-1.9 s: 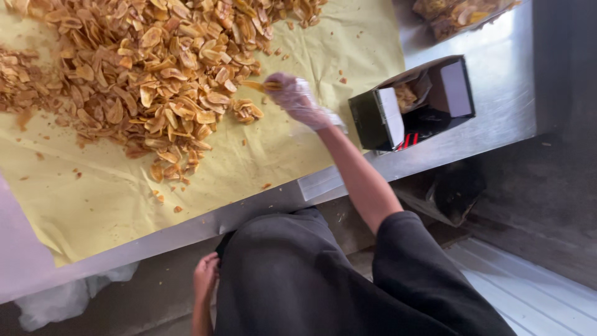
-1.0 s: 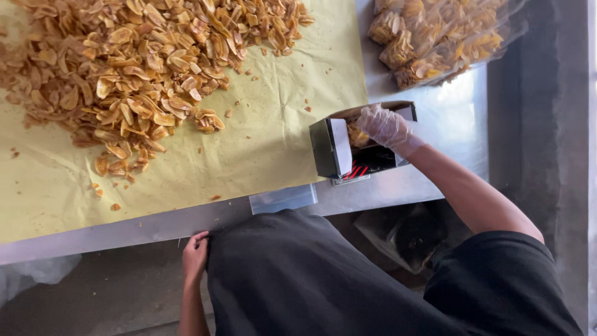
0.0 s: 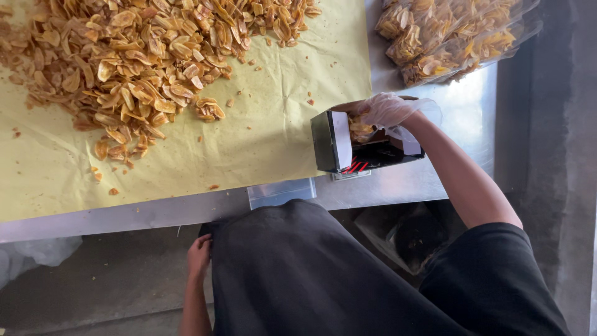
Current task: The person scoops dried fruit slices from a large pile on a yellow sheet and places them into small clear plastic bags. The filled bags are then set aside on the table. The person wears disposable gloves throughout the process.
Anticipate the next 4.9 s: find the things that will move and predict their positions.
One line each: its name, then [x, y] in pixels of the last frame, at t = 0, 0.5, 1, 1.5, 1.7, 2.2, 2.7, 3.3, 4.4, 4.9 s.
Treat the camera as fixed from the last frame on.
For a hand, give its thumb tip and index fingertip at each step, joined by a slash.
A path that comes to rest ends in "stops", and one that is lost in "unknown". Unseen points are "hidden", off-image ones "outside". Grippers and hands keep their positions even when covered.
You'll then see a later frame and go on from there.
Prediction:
small clump of dried fruit slices: [209, 109] [209, 109] [209, 109] [209, 109] [209, 109] [209, 109] [208, 109] [362, 98] [377, 107] [378, 104]
left hand: [207, 239]/[211, 233] [211, 240]/[215, 235] [212, 245]/[214, 241] [211, 245]/[212, 242] [210, 242]/[211, 241] [201, 258]/[204, 255] [163, 271]/[170, 267] [176, 224]/[184, 228] stops
right hand: [367, 118]/[362, 114] [378, 101]/[377, 96] [365, 100]/[363, 102] [372, 97]/[370, 99] [355, 99]/[354, 100] [226, 139]/[230, 114] [215, 114]/[217, 108] [362, 102]/[369, 101] [382, 100]/[382, 101] [383, 113]/[384, 103]

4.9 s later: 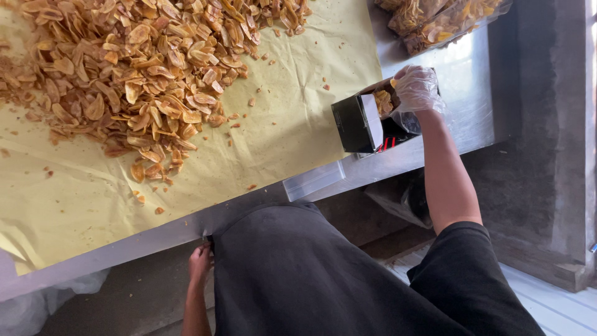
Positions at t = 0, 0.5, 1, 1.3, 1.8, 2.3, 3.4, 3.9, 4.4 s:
pinch of dried fruit slices: hidden hidden hidden hidden hidden [213, 122] [384, 91] hidden hidden
left hand: [208, 241]/[211, 238] [209, 241]/[212, 238] [205, 241]/[208, 239] [202, 247]/[205, 245] [194, 261]/[197, 256] [198, 282]/[200, 274] [196, 241]/[199, 238] [190, 245]/[195, 243] [202, 246]/[205, 241]
right hand: [396, 91]/[397, 80] [410, 101]/[408, 83] [277, 163]/[272, 157] [255, 183]/[254, 178] [249, 163]/[250, 146] [215, 134]/[208, 104] [384, 95]/[393, 85] [402, 106]/[406, 106] [384, 117]/[384, 98]

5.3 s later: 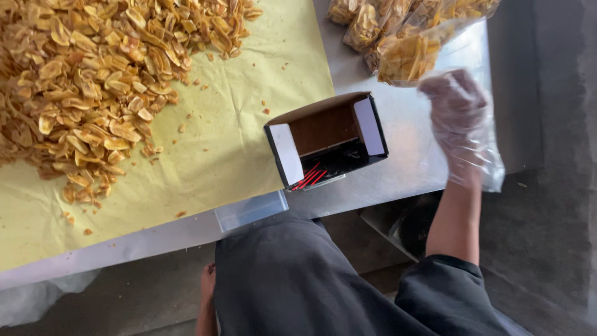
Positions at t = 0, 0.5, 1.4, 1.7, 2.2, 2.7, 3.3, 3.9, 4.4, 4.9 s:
clear plastic bag of fruit slices: [410, 58] [386, 90] outside outside hidden hidden hidden hidden hidden hidden
small clear plastic bag: hidden hidden hidden hidden hidden [247, 223] [171, 279] [129, 309] [134, 290] [107, 273]
left hand: [219, 253]/[216, 250] [224, 250]/[223, 251] [224, 244]/[221, 245] [235, 212]/[229, 205] [257, 201]/[255, 192] [246, 227]/[244, 216] [154, 261]/[168, 253] [119, 294]/[134, 285] [117, 296]/[125, 288] [82, 241]/[82, 238]
right hand: [432, 80]/[425, 83] [395, 89]/[389, 92] outside outside [367, 175]/[366, 167] [248, 241]/[249, 229] [179, 265]/[183, 260] [132, 292]/[138, 293] [135, 284]/[141, 287] [112, 265]/[131, 252]

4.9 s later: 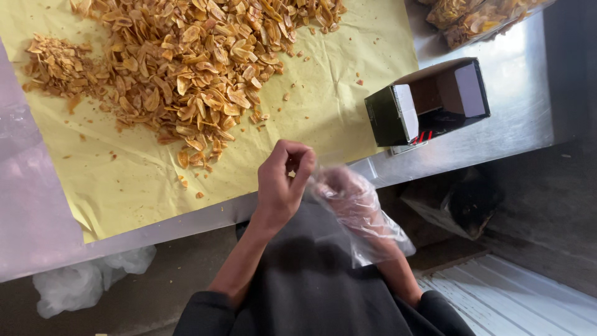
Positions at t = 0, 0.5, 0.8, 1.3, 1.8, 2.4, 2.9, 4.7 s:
small clear plastic bag: [319, 191] [326, 181] [326, 180] [323, 176] [311, 165] [337, 170] [366, 195] [257, 91]
left hand: [310, 156]/[308, 154] [322, 169]/[318, 162] [318, 165]/[320, 167] [303, 178]/[308, 173] [297, 172]/[307, 140] [340, 200]/[346, 192] [365, 225]/[373, 227] [254, 117]/[250, 87]
right hand: [313, 188]/[323, 178] [340, 170]/[342, 165] [345, 185]/[338, 178] [343, 186]/[343, 183] [339, 180]/[341, 176] [345, 176]/[348, 148] [385, 143]/[372, 128] [285, 23]/[278, 5]

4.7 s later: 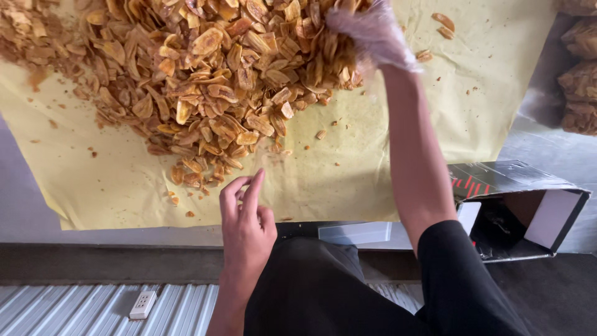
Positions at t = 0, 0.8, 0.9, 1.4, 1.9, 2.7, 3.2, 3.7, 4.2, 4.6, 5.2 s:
small clear plastic bag: [271, 168] [308, 167] [308, 169] [300, 167] [300, 178] [291, 169] [291, 165] [289, 174] [281, 170] [249, 183] [254, 182]
large handful of dried fruit slices: [340, 47] [373, 159] [342, 163] [313, 175] [297, 192] hidden hidden hidden hidden hidden hidden
handful of dried fruit slices: hidden hidden hidden hidden hidden [318, 65] [351, 116] [287, 188] hidden hidden hidden
small handful of dried fruit slices: hidden hidden hidden hidden hidden hidden hidden hidden hidden [303, 117] [330, 137]
left hand: [257, 205]/[261, 169] [298, 190]/[297, 149] [300, 191]/[301, 151] [293, 185]/[288, 151] [292, 185]/[285, 147] [272, 191]/[272, 158] [278, 186]/[276, 151] [287, 186]/[274, 153] [273, 190]/[265, 158] [249, 207]/[235, 176] [257, 201]/[243, 171]
right hand: [357, 25]/outside [346, 183]/[361, 129] [317, 193]/[341, 142] [303, 185]/[315, 176] [285, 201]/[279, 184] [298, 76]/[333, 49] [334, 123]/[364, 103] [274, 196]/[275, 179] [328, 158]/[352, 138] [291, 137]/[304, 107] [324, 144]/[330, 130]

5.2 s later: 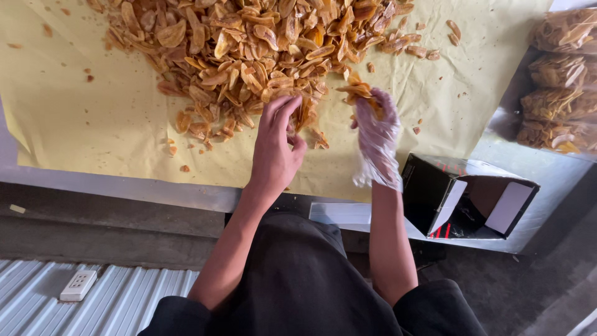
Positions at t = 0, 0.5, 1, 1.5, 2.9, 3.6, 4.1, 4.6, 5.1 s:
small clear plastic bag: [302, 112] [304, 117] [306, 147] [353, 215] [535, 264] [471, 187] stops
small handful of dried fruit slices: [362, 94] [334, 136] hidden hidden hidden hidden hidden hidden hidden
left hand: [295, 136]/[299, 96] [284, 138]/[291, 100] [285, 182]/[298, 147] [340, 246]/[365, 222] [582, 296]/outside [522, 202]/[531, 200] [300, 199]/[297, 190] [317, 255]/[308, 254] [285, 265]/[267, 266]
right hand: [355, 100]/[362, 89] [326, 129]/[326, 119] [335, 162]/[340, 148] [392, 244]/[391, 230] [562, 304]/[579, 290] [537, 249]/[559, 245] [458, 252]/[461, 261] [356, 244]/[360, 239] [313, 161]/[334, 148]

